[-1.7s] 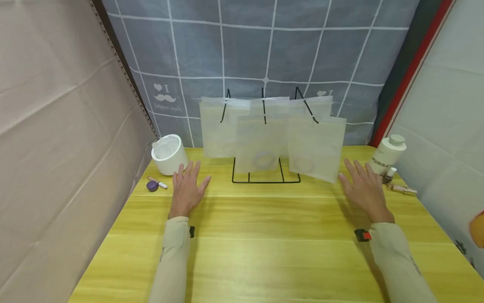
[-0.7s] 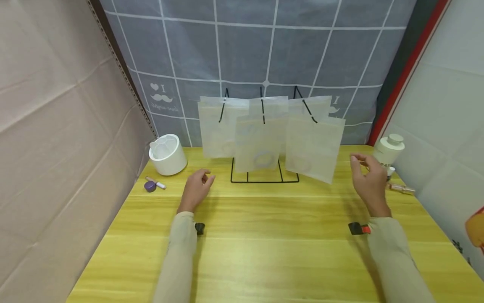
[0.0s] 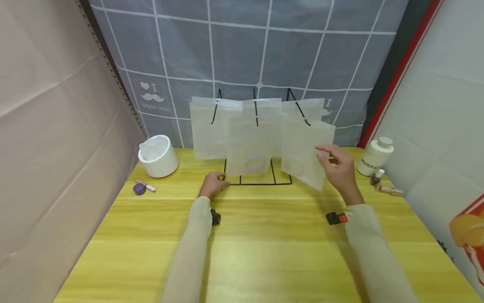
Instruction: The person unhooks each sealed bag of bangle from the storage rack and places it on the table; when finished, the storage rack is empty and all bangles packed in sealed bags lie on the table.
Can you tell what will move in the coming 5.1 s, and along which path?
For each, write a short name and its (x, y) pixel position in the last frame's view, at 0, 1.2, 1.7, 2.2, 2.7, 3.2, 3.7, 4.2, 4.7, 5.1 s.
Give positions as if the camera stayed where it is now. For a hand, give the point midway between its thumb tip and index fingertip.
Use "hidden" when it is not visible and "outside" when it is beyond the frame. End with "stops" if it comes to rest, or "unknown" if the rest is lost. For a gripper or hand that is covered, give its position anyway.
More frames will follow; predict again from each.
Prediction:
sealed bag with pink bangle: (306, 153) (306, 159) (316, 170) (364, 231) (374, 230) (373, 229) (371, 228) (379, 224) stops
sealed bag with white bangle: (305, 110) (305, 110) (305, 110) (305, 110) (305, 110) (305, 110) (305, 110) (305, 110) (296, 129) (294, 130)
right hand: (319, 151) (322, 156) (338, 167) (378, 211) (385, 218) (386, 218) (386, 214) (334, 156) (310, 128) (304, 132)

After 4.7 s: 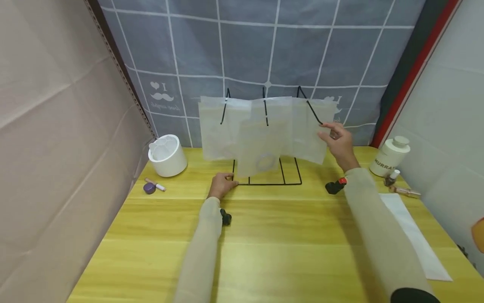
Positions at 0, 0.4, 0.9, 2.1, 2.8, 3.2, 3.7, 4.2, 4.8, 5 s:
sealed bag with white bangle: (311, 130) (308, 132) (308, 140) (340, 198) (336, 226) (336, 226) (330, 231) stops
right hand: (321, 127) (315, 131) (319, 141) (361, 192) (346, 218) (346, 217) (348, 217) (320, 184) (275, 152) (273, 148)

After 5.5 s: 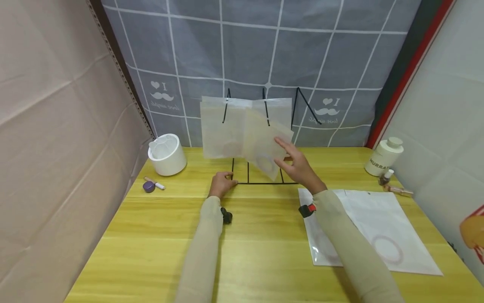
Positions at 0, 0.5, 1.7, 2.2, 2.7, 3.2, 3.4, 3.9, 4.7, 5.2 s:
sealed bag with blue-gray bangle: (267, 145) (267, 150) (286, 229) (283, 222) stops
sealed bag with brown bangle: (274, 110) (274, 110) (274, 110) (274, 110) (274, 110) (274, 110) (274, 110) (274, 110) (266, 134) (273, 135)
right hand: (275, 150) (278, 157) (295, 207) (295, 208) (297, 209) (297, 209) (297, 203) (294, 153) (278, 132) (279, 133)

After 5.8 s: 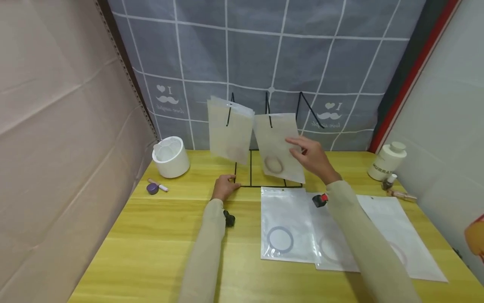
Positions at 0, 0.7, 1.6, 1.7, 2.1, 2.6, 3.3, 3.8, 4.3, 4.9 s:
sealed bag with brown bangle: (279, 147) (281, 195) (247, 223) (247, 223) (245, 224) stops
left hand: (238, 181) (237, 180) (236, 182) (236, 182) (236, 182) (236, 182) (237, 182) (237, 181) (218, 150) (216, 125)
right hand: (288, 145) (295, 186) (255, 214) (254, 214) (255, 214) (268, 198) (301, 183) stops

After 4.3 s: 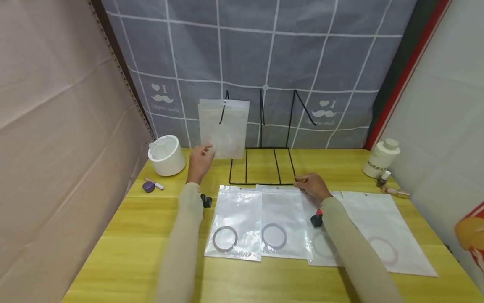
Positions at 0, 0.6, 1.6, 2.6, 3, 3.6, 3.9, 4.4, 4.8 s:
sealed bag with pale pink bangle: (223, 131) (225, 131) (223, 135) (219, 155) (213, 172) (191, 227) (193, 224) (192, 222) (190, 221)
left hand: (213, 149) (210, 123) (213, 126) (207, 140) (197, 158) (181, 202) stops

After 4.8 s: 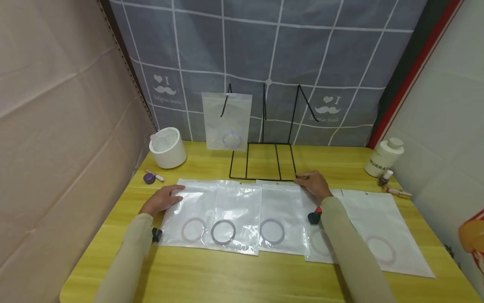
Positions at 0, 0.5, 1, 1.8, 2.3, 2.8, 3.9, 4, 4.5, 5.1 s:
sealed bag with lavender bangle: (226, 122) (226, 122) (226, 122) (227, 122) (228, 124) (227, 134) (205, 166) (193, 177) (151, 226) (149, 222)
left hand: (181, 195) (179, 197) (195, 170) (211, 118) (218, 118) (214, 125) (185, 156) (173, 165) (135, 207) (140, 206)

